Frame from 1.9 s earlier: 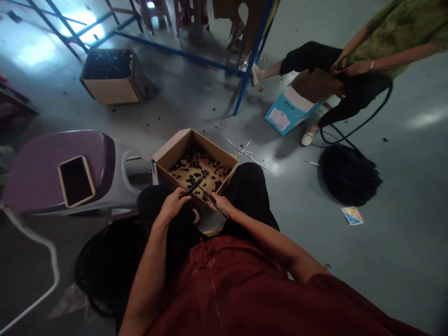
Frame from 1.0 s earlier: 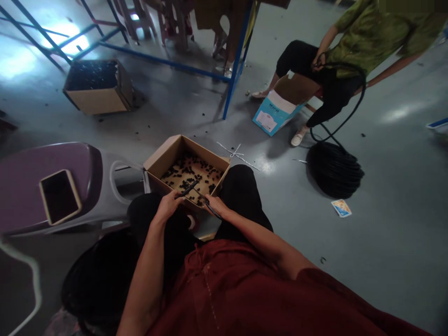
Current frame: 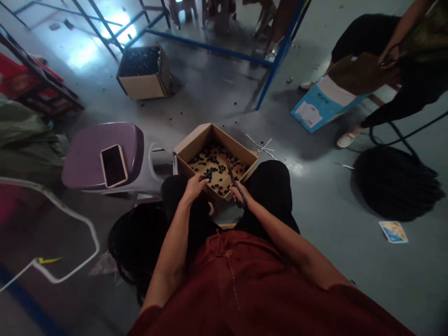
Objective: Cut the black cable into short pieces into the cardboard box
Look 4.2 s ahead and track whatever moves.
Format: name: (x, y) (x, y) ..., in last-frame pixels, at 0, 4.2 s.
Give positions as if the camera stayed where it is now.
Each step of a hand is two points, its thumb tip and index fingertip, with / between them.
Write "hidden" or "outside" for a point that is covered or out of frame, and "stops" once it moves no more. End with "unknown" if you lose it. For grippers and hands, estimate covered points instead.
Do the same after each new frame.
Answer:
black cable: (206, 176) (196, 211)
left hand: (208, 180)/(208, 178) (186, 216)/(187, 215)

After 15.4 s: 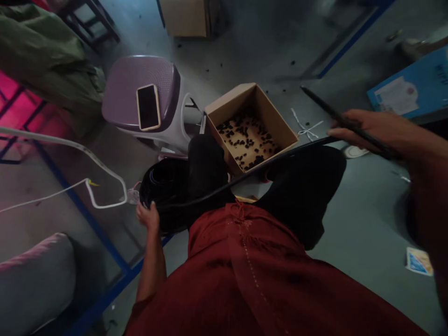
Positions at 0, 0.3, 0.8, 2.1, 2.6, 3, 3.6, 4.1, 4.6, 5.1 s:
black-handled scissors: (348, 125) (320, 122) outside (300, 126) (348, 106) (282, 139) (324, 131) (314, 131) (312, 139) (288, 141)
black cable: (234, 183) (269, 155) (263, 125) (269, 167) (242, 174) (249, 170) (245, 175) (279, 149) (262, 144) (261, 155)
left hand: (152, 193)/(145, 190) (236, 165)/(230, 144) (244, 152)/(241, 151) (268, 182)/(268, 173) (174, 211)/(169, 214) (238, 184)/(234, 166) (206, 194)/(210, 186) (270, 161)/(273, 142) (248, 155)/(251, 150) (255, 163)/(257, 157)
right hand: (325, 136)/(332, 130) (310, 133)/(311, 130) outside (285, 117)/(288, 120) (342, 84)/(340, 93) (269, 133)/(272, 134) (315, 119)/(319, 118) (301, 120)/(307, 119) (294, 141)/(298, 136) (269, 145)/(274, 139)

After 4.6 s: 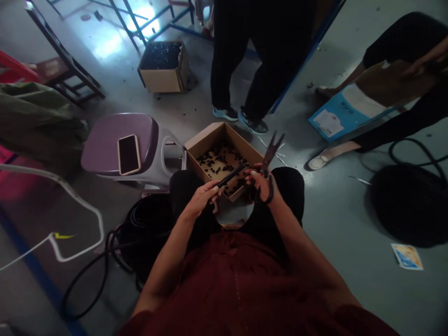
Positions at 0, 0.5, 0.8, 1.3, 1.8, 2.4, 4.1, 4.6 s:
black-handled scissors: (266, 168) (249, 172) (243, 178) (235, 185) (234, 188) (234, 187) (237, 173) (236, 171)
black cable: (230, 176) (232, 185) (219, 173) (219, 172) (218, 173) (220, 172) (210, 157) (209, 157)
left hand: (219, 188)/(223, 182) (228, 193)/(230, 187) (217, 177)/(220, 175) (215, 176)/(218, 173) (216, 177)/(219, 173) (219, 176)/(220, 172) (204, 166)/(205, 161) (203, 165)/(205, 161)
right hand: (253, 171)/(257, 166) (236, 177)/(239, 170) (233, 185)/(235, 175) (229, 196)/(230, 185) (227, 195)/(229, 186) (232, 193)/(230, 189) (232, 175)/(231, 175) (232, 175)/(232, 175)

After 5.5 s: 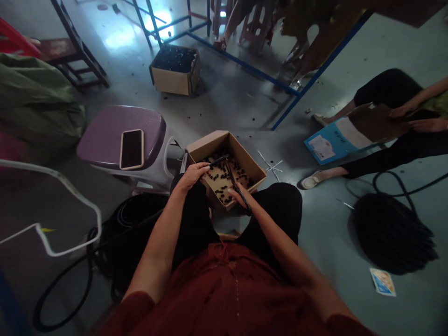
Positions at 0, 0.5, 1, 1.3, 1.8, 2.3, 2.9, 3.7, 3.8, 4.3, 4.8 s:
black cable: (216, 161) (218, 165) (218, 166) (220, 167) (219, 170) (221, 174) (219, 172) (213, 172) stops
left hand: (210, 168)/(212, 166) (212, 170)/(215, 168) (214, 171)/(215, 169) (216, 172)/(217, 169) (218, 174)/(218, 178) (220, 178)/(216, 183) (214, 174)/(215, 174) (208, 178)/(206, 172) stops
right hand: (228, 191)/(230, 188) (227, 186)/(229, 182) (230, 185)/(231, 185) (231, 187)/(232, 186) (228, 191)/(228, 188) (226, 191)/(227, 186) (228, 189)/(228, 185) (230, 186)/(231, 187) (231, 187)/(231, 187) (231, 187)/(232, 187) (238, 188)/(238, 188)

